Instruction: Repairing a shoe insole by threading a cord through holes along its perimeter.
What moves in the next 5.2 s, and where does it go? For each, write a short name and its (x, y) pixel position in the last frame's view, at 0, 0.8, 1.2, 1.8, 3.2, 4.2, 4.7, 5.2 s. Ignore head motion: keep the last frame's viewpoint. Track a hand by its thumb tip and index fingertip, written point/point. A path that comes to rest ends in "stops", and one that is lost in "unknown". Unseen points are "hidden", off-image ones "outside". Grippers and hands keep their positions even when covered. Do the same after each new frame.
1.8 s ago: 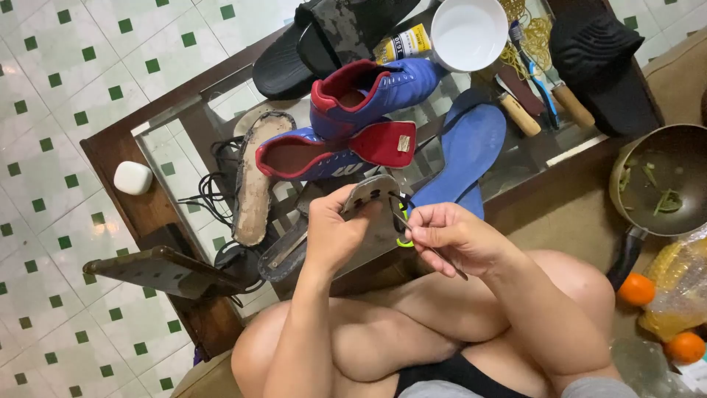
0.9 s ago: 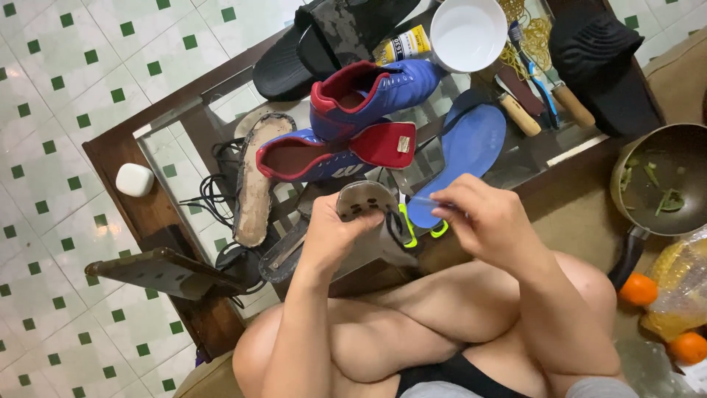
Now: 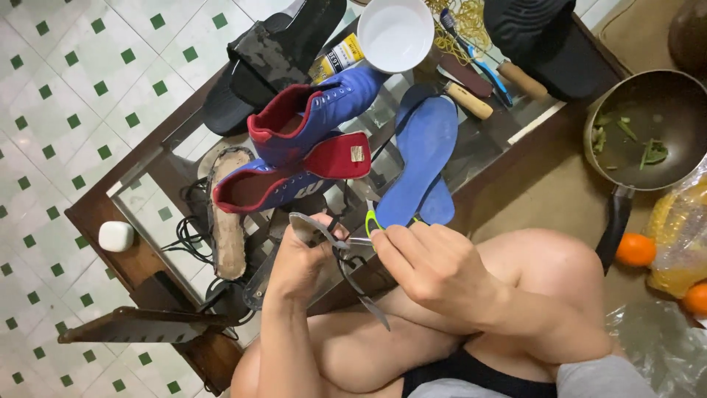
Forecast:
grey perforated insole: (337, 252) (338, 256) (340, 257) (339, 260) (343, 262) (329, 271) (331, 271) (336, 274)
metal tweezers: (372, 242) (373, 253) (374, 245) (377, 231) (372, 245) (364, 259) (357, 256) (371, 256)
black cord: (345, 256) (351, 254) (350, 252) (346, 232) (344, 241) (337, 258) (336, 257) (343, 259)
left hand: (341, 244)/(331, 234) (348, 257)/(341, 245) (353, 257)/(346, 243) (354, 268)/(348, 252) (355, 268)/(351, 252) (347, 266)/(344, 257) stops
right hand: (384, 240)/(382, 235) (377, 247)/(384, 249) (389, 244)/(387, 245) (414, 222)/(391, 229) (392, 244)/(385, 244) (376, 255)/(369, 250) (374, 253)/(364, 252) (384, 253)/(379, 252)

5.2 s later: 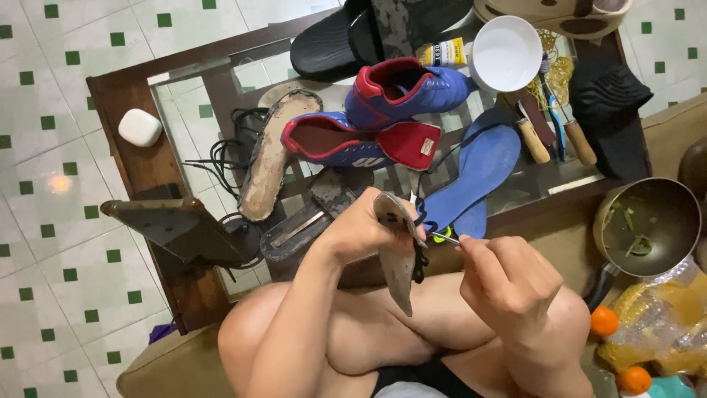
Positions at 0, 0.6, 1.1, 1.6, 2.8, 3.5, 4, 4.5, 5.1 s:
metal tweezers: (455, 241) (466, 216) (494, 217) (454, 234) (490, 210) (450, 241) (468, 216) (478, 200) (499, 225)
black cord: (422, 234) (428, 222) (419, 227) (422, 229) (429, 209) (434, 216) (439, 209) (442, 200) (437, 196)
left hand: (410, 246)/(414, 235) (425, 248)/(422, 235) (409, 242)/(409, 227) (409, 240)/(413, 229) (410, 244)/(414, 231) (415, 247)/(417, 238) (428, 255)/(428, 240) (426, 257)/(426, 242) (416, 253)/(420, 241)
right hand: (472, 242)/(465, 239) (497, 221)/(475, 224) (501, 215)/(503, 217) (470, 231)/(462, 232) (497, 210)/(498, 206) (489, 246)/(455, 241) (500, 216)/(477, 221) (489, 199)/(484, 205) (506, 225)/(508, 219)

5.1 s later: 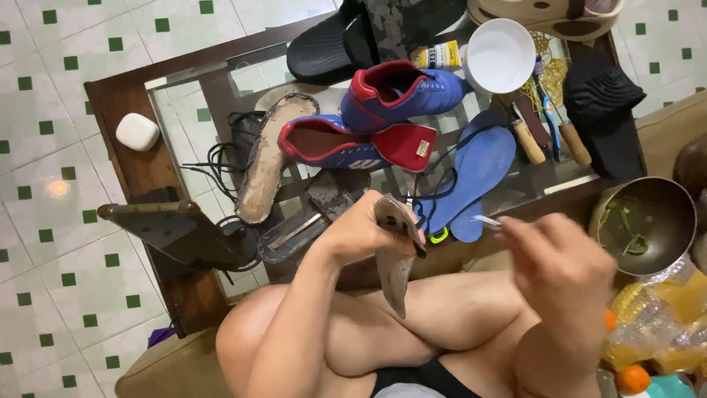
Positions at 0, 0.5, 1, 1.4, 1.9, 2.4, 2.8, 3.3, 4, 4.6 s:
grey perforated insole: (394, 252) (394, 248) (400, 255) (405, 252) (388, 228) (367, 226) (370, 213) (380, 216) (388, 221) (388, 224)
metal tweezers: (497, 224) (449, 237) (461, 226) (466, 219) (503, 202) (425, 201) (422, 200) (440, 211) (440, 221) (440, 221)
black cord: (435, 197) (437, 198) (438, 206) (442, 199) (443, 184) (430, 184) (427, 181) (438, 182) (441, 189) (437, 191)
left hand: (415, 254)/(418, 242) (412, 247)/(414, 236) (430, 256)/(426, 239) (432, 250)/(430, 223) (404, 210)/(401, 201) (384, 200)/(379, 196) (376, 195)/(373, 192) (389, 203)/(385, 182) (403, 206)/(396, 177) (402, 206)/(393, 185)
right hand: (504, 225)/(505, 219) (482, 246)/(455, 233) (493, 228)/(467, 230) (505, 230)/(475, 223) (514, 202)/(511, 208) (431, 202)/(433, 210) (427, 196)/(430, 208) (441, 206)/(443, 217) (441, 216)/(443, 226) (441, 218)/(443, 226)

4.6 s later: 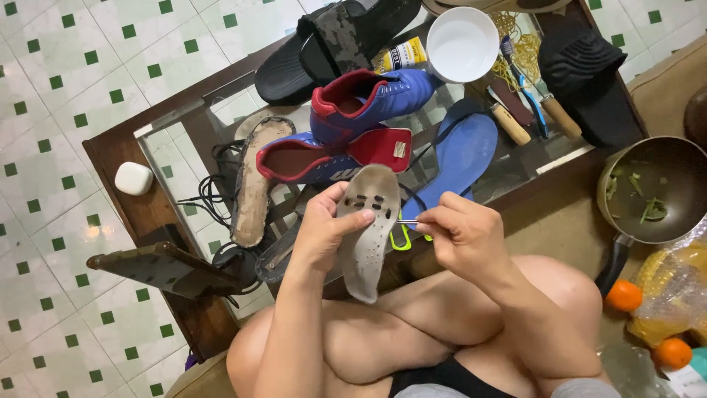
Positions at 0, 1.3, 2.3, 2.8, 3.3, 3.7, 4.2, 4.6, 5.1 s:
grey perforated insole: (368, 232) (376, 236) (372, 228) (361, 237) (358, 240) (376, 232) (389, 225) (377, 218) (369, 240)
metal tweezers: (418, 222) (451, 227) (464, 221) (457, 220) (456, 220) (454, 221) (455, 220) (448, 222) (445, 231)
black cord: (411, 192) (408, 198) (420, 203) (412, 203) (409, 203) (419, 201) (432, 200) (420, 200) (405, 203)
left hand: (378, 213)/(369, 193) (373, 218)/(369, 207) (364, 204)/(374, 187) (350, 210)/(352, 186) (345, 209)/(349, 187) (369, 207)/(379, 195) (392, 212)/(395, 194) (378, 196)/(371, 181) (372, 224)/(374, 208)
right hand: (418, 219)/(421, 227) (472, 218)/(474, 244) (465, 214)/(479, 233) (461, 215)/(472, 230) (460, 215)/(469, 229) (458, 217)/(467, 231) (460, 215)/(466, 228) (452, 217)/(459, 230) (448, 225)/(462, 242)

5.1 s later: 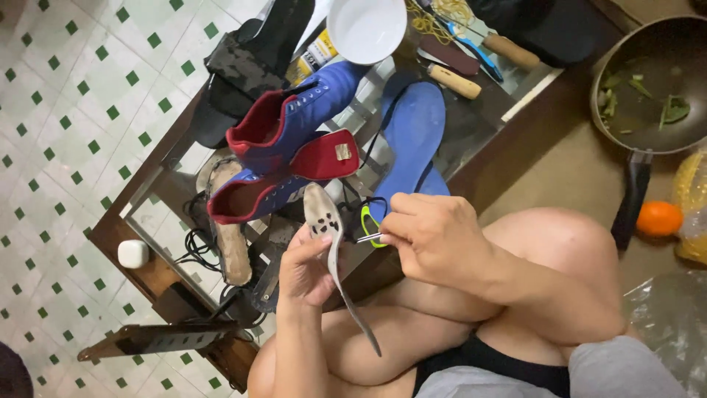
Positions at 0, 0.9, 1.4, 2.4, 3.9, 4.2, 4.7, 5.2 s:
grey perforated insole: (331, 254) (320, 269) (319, 270) (345, 252) (349, 248) (355, 248) (370, 251) (360, 237)
metal tweezers: (378, 235) (377, 229) (375, 230) (377, 227) (357, 225) (356, 228) stops
black cord: (359, 206) (367, 202) (364, 202) (369, 200) (338, 174) (343, 172) (345, 230) (336, 233)
left hand: (330, 237)/(330, 220) (331, 234)/(344, 225) (329, 235)/(337, 228) (347, 233)/(341, 226) (336, 231)/(339, 219) (340, 228)/(344, 217) (356, 233)/(369, 228) (351, 219)/(361, 220)
right hand: (378, 229)/(400, 241) (383, 225)/(399, 239) (380, 226)/(398, 238) (378, 222)/(391, 234) (361, 222)/(361, 226) (357, 226)/(361, 228) (352, 226)/(356, 228) (353, 228)/(354, 230)

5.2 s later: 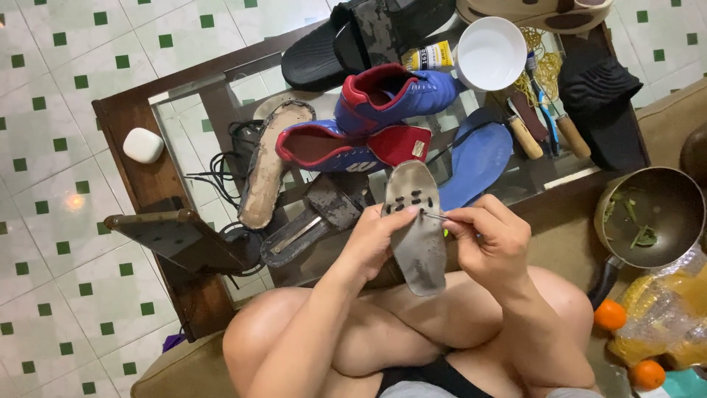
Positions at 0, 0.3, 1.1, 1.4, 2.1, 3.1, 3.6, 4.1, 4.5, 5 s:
grey perforated insole: (416, 229) (405, 217) stops
black cord: (424, 212) (416, 209) (416, 217) (413, 216) (416, 219) (415, 223) stops
left hand: (419, 208)/(420, 214) (406, 200)/(408, 204) (411, 204)/(412, 208) (406, 203)/(408, 206) (401, 206)/(404, 210) (409, 207)/(409, 198) (405, 210)/(409, 205) (403, 202)/(406, 195) (401, 208)/(403, 201) (401, 207)/(405, 201)
right hand: (445, 214)/(445, 216) (447, 216)/(448, 220) (448, 209)/(440, 209) (453, 206)/(446, 207) (465, 213)/(441, 218) (457, 209)/(442, 211) (468, 214)/(442, 221) (464, 207)/(453, 209) (452, 207)/(438, 209) (450, 206)/(437, 208)

